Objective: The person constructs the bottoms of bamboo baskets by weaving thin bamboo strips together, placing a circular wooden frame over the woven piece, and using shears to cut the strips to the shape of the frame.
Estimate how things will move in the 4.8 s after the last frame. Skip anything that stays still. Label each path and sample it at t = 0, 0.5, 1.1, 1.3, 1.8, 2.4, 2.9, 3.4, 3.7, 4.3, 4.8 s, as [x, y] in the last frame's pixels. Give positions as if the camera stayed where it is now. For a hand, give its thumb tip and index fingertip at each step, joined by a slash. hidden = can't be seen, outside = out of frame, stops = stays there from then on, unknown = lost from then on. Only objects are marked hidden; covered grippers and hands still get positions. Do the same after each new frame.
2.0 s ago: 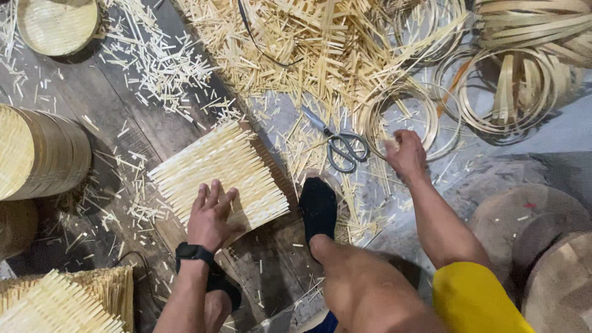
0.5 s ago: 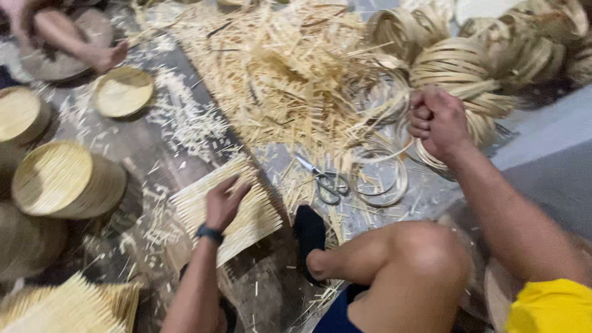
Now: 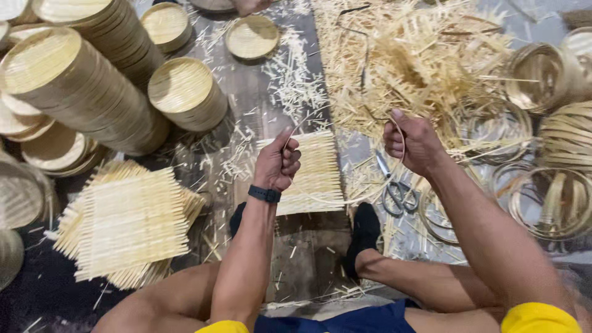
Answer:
woven bamboo mat: [303, 173] [303, 173] [303, 173] [303, 173] [303, 173] [303, 173] [303, 173] [303, 173] [303, 173] [312, 157] [301, 171]
thin bamboo hoop: [344, 153] [318, 176] [310, 170] [308, 161] [292, 160] [295, 168] [295, 169] [295, 167] [294, 169] [305, 162] [299, 165]
left hand: [284, 129]/[289, 143] [278, 139]/[283, 152] [265, 136]/[273, 151] [258, 142]/[267, 153] [251, 154]/[254, 156] [265, 176]/[259, 171] [264, 176]/[259, 173] [264, 176]/[259, 172] [263, 175]/[260, 173] [296, 136]/[295, 133] [296, 133]/[296, 136]
right hand: [394, 107]/[386, 131] [360, 135]/[355, 155] [352, 135]/[348, 151] [351, 132]/[348, 146] [326, 149]/[328, 145] [326, 160]/[328, 157] [326, 162]/[328, 158] [326, 160]/[329, 157] [325, 160]/[328, 158] [287, 199]/[285, 171] [305, 134]/[306, 138]

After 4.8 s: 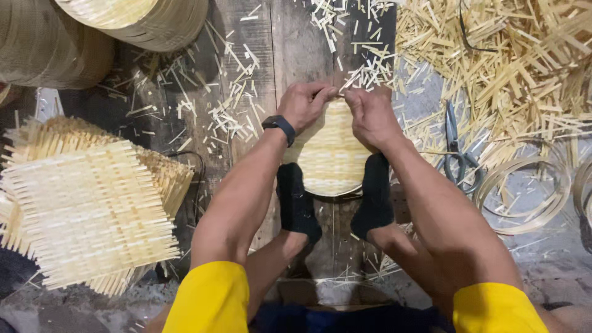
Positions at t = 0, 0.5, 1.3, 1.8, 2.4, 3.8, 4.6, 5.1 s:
woven bamboo mat: [331, 148] [326, 143] [306, 149] [326, 140] [338, 146] [328, 147] [322, 151] [320, 154]
round wooden mold with handle: hidden hidden [308, 148] [329, 139] [341, 146] [333, 147] [325, 152] [321, 156]
large metal shears: [455, 153] [455, 153] [426, 160] [415, 165] [387, 130] [386, 127] [377, 128] [372, 129]
left hand: [332, 89]/[332, 90] [335, 115]/[324, 97] [340, 148]/[293, 120] [347, 160]/[343, 126] [353, 164]/[328, 116] [332, 180]/[326, 121] [339, 178]/[342, 139] [331, 184]/[344, 163]
right hand: [348, 96]/[349, 98] [434, 88]/[431, 89] [420, 186]/[430, 182] [413, 181]/[427, 170] [405, 145]/[425, 139] [402, 135]/[419, 130] [397, 136]/[411, 132] [392, 137]/[410, 133]

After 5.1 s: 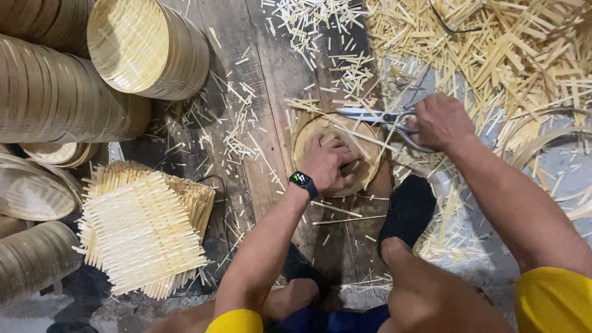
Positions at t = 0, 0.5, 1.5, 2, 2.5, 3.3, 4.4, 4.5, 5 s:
woven bamboo mat: [337, 154] [336, 155] [340, 158] [360, 157] [365, 164] [356, 158] [355, 139] [358, 138] [318, 148]
thin bamboo hoop: hidden hidden hidden hidden [364, 162] [356, 158] [357, 139] [360, 137] [319, 148]
round wooden mold with handle: [337, 154] [337, 155] [342, 158] [359, 162] [359, 162] [359, 162] [369, 146] [371, 145] [435, 158]
large metal shears: [388, 121] [395, 119] [384, 122] [480, 90] stops
left hand: [349, 179]/[358, 157] [356, 163]/[317, 131] [334, 175]/[357, 137] [342, 128]/[329, 119] [352, 118]/[349, 119] [314, 158]/[310, 156] [328, 167]/[331, 144] [326, 164]/[328, 142] [278, 121]/[283, 134]
right hand: [407, 125]/[427, 118] [411, 127]/[432, 111] [403, 129]/[424, 119] [438, 132]/[458, 119] [396, 143]/[400, 143] [395, 163]/[398, 162] [362, 165]/[390, 133] [365, 162]/[390, 133] [478, 163]/[447, 135]

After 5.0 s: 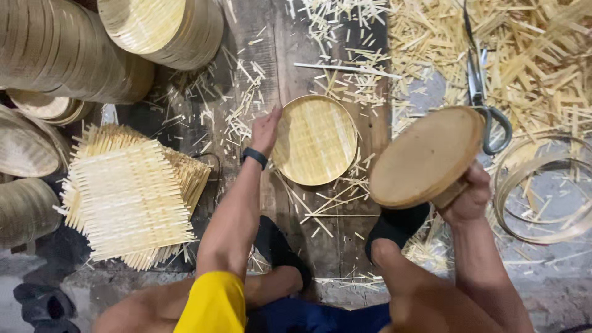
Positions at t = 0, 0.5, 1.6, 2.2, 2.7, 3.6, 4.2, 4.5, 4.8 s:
woven bamboo mat: [314, 140] [306, 136] outside outside [136, 10] stops
thin bamboo hoop: [314, 140] [308, 136] outside outside hidden hidden hidden hidden hidden
round wooden mold with handle: [428, 159] [401, 171] [347, 153] [347, 154] [351, 148] [333, 125] hidden hidden hidden
woven bamboo mat: [131, 199] [131, 199] [131, 199] [131, 199] [135, 205] [77, 195] [334, 139] [334, 137] [340, 136]
left hand: [277, 107]/[281, 122] [353, 152]/[343, 134] [160, 51]/[162, 30] [167, 57]/[169, 39] [175, 166]/[116, 143] [125, 213]/[116, 202] [303, 146]/[280, 130] [293, 143]/[283, 137] [296, 140]/[283, 129]
right hand: [469, 167]/[443, 139] [441, 179]/[415, 164] [378, 172]/[376, 174] [381, 175]/[377, 177] [385, 169]/[380, 181] [369, 172]/[363, 176] [383, 141]/[390, 137] [385, 144]/[395, 137] [462, 166]/[476, 159]

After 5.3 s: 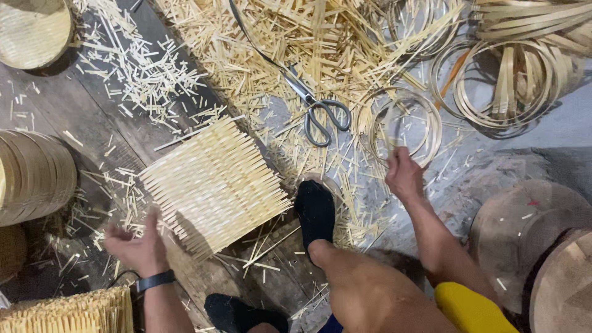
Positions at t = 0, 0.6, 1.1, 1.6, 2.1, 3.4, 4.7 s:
woven bamboo mat: [216, 187] [216, 187] [216, 187] [216, 187] [216, 187] [216, 187] [199, 174]
thin bamboo hoop: [403, 128] [289, 156] [249, 262] [228, 237] [194, 205] [211, 178] [217, 173]
left hand: [153, 210]/[112, 222] [213, 167]/[236, 154] [141, 199]/[195, 230] [107, 199]/[143, 220] [118, 202]/[133, 217] [178, 201]/[174, 202] [183, 172]/[171, 166]
right hand: [395, 160]/[395, 154] [364, 137]/[350, 141] [186, 241]/[182, 225] [144, 214]/[147, 189] [201, 141]/[214, 166] [235, 151]/[236, 143] [224, 204]/[214, 175]

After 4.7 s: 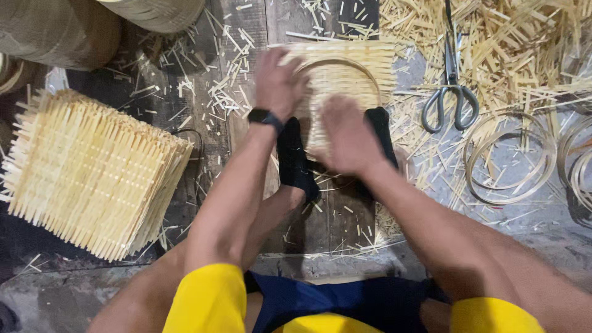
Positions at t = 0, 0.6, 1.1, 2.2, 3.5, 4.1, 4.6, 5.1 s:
round wooden mold with handle: hidden hidden hidden hidden hidden [307, 113] [338, 115] [350, 121]
large metal shears: [450, 90] [450, 90] [450, 90] [450, 90] [450, 90] [450, 90] [435, 95] [433, 135]
woven bamboo mat: [333, 97] [338, 51] [350, 68] [326, 86] [324, 85] [329, 114] [378, 106] [447, 81]
thin bamboo hoop: [333, 106] [333, 99] [334, 99] [321, 108] [323, 104] hidden hidden hidden
left hand: [304, 82]/[297, 67] [329, 48]/[326, 51] [330, 42]/[319, 56] [281, 82]/[277, 83] [273, 96]/[274, 100] [299, 105]/[295, 86] [337, 141]/[315, 107] [355, 142]/[325, 104]
right hand: [322, 141]/[334, 107] [323, 104]/[323, 79] [349, 45]/[350, 47] [286, 66]/[306, 65] [277, 73]/[292, 77] [493, 165]/[502, 162] [433, 123]/[456, 110] [426, 149]/[428, 153]

